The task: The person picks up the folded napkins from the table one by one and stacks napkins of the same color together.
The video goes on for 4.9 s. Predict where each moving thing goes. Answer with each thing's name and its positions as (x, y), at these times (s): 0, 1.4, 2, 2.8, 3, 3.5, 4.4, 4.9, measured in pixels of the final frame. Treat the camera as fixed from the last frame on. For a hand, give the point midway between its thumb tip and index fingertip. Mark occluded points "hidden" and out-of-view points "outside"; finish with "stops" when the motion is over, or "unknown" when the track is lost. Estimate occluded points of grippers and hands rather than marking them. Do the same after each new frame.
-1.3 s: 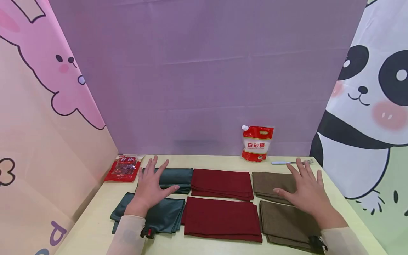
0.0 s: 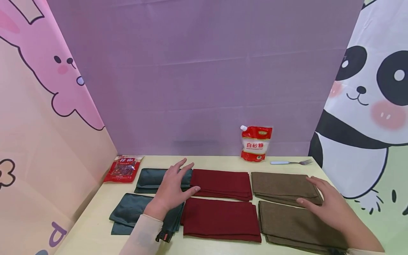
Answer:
left hand: (204, 174) (234, 183) (244, 192) (257, 201) (258, 202) (265, 201) (270, 207) (272, 207)
right hand: (306, 186) (323, 204) (326, 209) (325, 215) (327, 214) (327, 208) (331, 205) (333, 203)

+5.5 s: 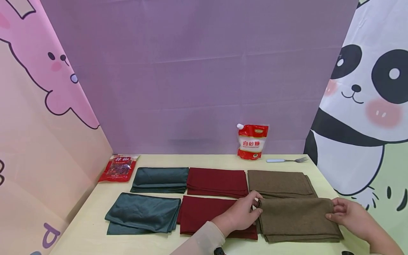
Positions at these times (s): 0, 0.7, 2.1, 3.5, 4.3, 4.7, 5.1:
folded brown napkin: (298, 218) (297, 209) (288, 197) (279, 184) (283, 183) stops
left hand: (268, 202) (266, 195) (261, 189) (258, 180) (263, 181) (264, 183) (265, 184)
right hand: (330, 208) (327, 197) (319, 186) (308, 180) (310, 177) (316, 181) (318, 185)

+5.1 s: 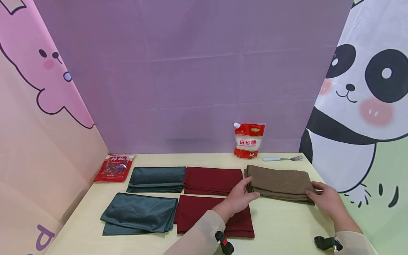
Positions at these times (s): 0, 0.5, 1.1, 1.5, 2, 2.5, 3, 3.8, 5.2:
left hand: (261, 182) (261, 183) (261, 182) (256, 180) (241, 180) (223, 183) (207, 188) (194, 194) (195, 201)
right hand: (313, 183) (312, 182) (315, 180) (308, 173) (284, 175) (268, 182) (259, 187) (253, 196) (250, 204)

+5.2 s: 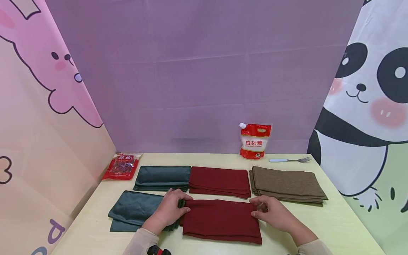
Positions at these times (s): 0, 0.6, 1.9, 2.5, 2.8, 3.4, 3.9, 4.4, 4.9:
folded dark red napkin: (221, 220) (222, 221) (225, 215) (226, 215) (226, 210) (226, 204) (225, 199) (223, 190) (222, 181)
left hand: (200, 200) (201, 200) (202, 193) (206, 197) (205, 195) (203, 189) (201, 184) (198, 177) (197, 168)
right hand: (256, 205) (257, 211) (258, 196) (256, 199) (258, 197) (259, 190) (259, 186) (257, 177) (256, 167)

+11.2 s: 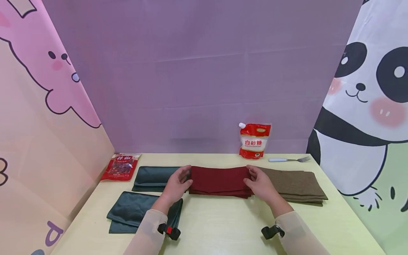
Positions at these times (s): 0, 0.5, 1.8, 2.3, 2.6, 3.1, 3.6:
left hand: (200, 171) (195, 170) (161, 179) (145, 178) (137, 181) (136, 185) (137, 189)
right hand: (252, 170) (248, 169) (216, 179) (203, 185) (198, 189) (192, 194) (188, 198)

